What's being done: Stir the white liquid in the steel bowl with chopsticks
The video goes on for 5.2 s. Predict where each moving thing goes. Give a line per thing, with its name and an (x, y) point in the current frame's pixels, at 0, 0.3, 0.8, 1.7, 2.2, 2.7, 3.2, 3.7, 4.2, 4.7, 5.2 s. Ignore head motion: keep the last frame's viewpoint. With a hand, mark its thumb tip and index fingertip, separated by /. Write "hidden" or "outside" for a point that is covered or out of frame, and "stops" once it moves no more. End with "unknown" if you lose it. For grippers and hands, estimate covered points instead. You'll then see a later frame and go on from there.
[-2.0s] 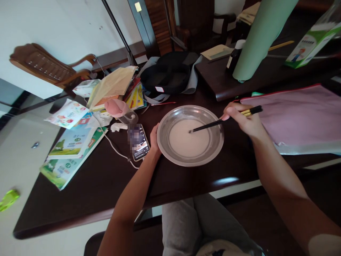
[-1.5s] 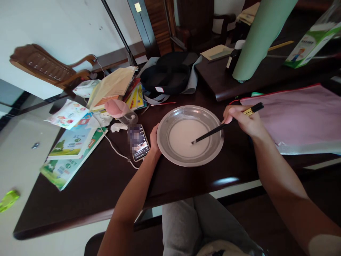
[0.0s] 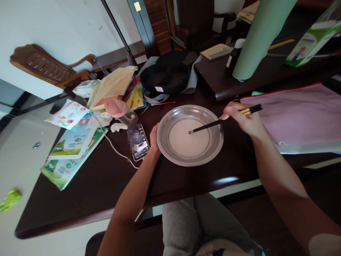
pair of black chopsticks with gold bands: (225, 120) (214, 125) (222, 122) (228, 123) (219, 128) (213, 127) (221, 121) (227, 124) (221, 129) (213, 129) (218, 124)
right hand: (225, 109)/(222, 121) (216, 118)/(215, 127) (222, 111)/(220, 122) (225, 109)/(223, 123) (218, 119)/(218, 129) (215, 120)/(214, 128) (221, 112)/(220, 123) (225, 109)/(223, 123) (219, 118)/(219, 129) (214, 122)/(214, 130) (218, 117)/(217, 125)

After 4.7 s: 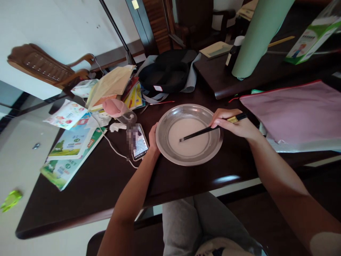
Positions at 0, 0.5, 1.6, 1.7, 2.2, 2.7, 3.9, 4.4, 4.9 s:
pair of black chopsticks with gold bands: (213, 128) (217, 123) (214, 128) (217, 122) (227, 120) (221, 127) (222, 126) (214, 128) (217, 123)
right hand: (214, 121)/(214, 129) (217, 116)/(217, 124) (215, 121)/(215, 128) (217, 115)/(216, 124) (225, 108)/(222, 121) (220, 115)/(219, 127) (220, 115)/(219, 126) (214, 122)/(214, 129) (216, 117)/(216, 125)

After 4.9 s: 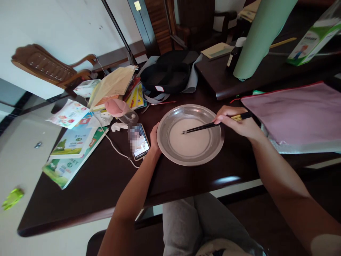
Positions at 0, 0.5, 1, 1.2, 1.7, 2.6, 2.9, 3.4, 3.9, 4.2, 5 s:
pair of black chopsticks with gold bands: (218, 124) (227, 120) (230, 123) (214, 127) (225, 120) (230, 123) (224, 120) (232, 121) (224, 127) (229, 121) (224, 120)
right hand: (217, 117)/(217, 125) (225, 110)/(223, 122) (226, 110)/(224, 124) (215, 122)/(216, 128) (223, 111)/(222, 122) (226, 110)/(224, 124) (222, 112)/(221, 122) (228, 108)/(225, 122) (221, 116)/(221, 127) (225, 110)/(224, 123) (223, 111)/(221, 121)

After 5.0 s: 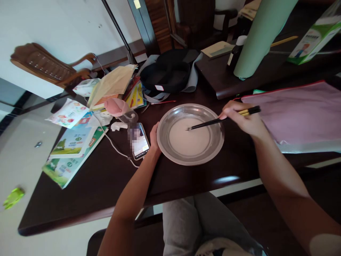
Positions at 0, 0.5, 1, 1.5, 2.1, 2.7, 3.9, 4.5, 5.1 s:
pair of black chopsticks with gold bands: (224, 119) (230, 117) (232, 121) (223, 127) (221, 121) (227, 126) (227, 125) (217, 124) (232, 122)
right hand: (223, 110)/(221, 120) (228, 106)/(225, 119) (229, 107)/(226, 122) (220, 117)/(220, 127) (221, 114)/(219, 123) (224, 114)/(222, 126) (223, 113)/(222, 126) (217, 119)/(217, 126) (227, 109)/(225, 123)

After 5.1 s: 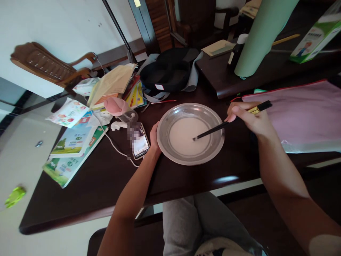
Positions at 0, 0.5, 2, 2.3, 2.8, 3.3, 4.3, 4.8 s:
pair of black chopsticks with gold bands: (232, 122) (223, 126) (230, 128) (223, 127) (225, 133) (212, 128) (221, 132) (209, 128)
right hand: (228, 109)/(226, 122) (221, 117)/(220, 127) (239, 110)/(231, 124) (237, 113)/(228, 127) (238, 114)/(230, 130) (225, 116)/(220, 127) (235, 116)/(227, 130) (225, 121)/(219, 128)

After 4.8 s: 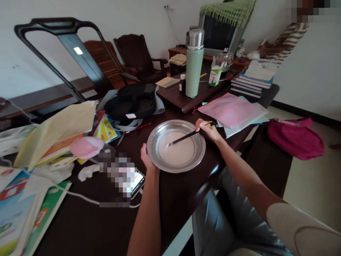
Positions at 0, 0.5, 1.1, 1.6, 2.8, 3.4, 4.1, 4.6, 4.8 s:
pair of black chopsticks with gold bands: (191, 134) (205, 136) (196, 129) (201, 128) (202, 128) (201, 135) (204, 134) (198, 132) (207, 132)
right hand: (200, 124)/(197, 132) (210, 123)/(207, 134) (197, 122)/(197, 130) (203, 120)/(202, 129) (204, 120)/(202, 129) (202, 125)/(202, 134) (204, 124)/(203, 134) (200, 126)/(199, 133) (205, 121)/(205, 132)

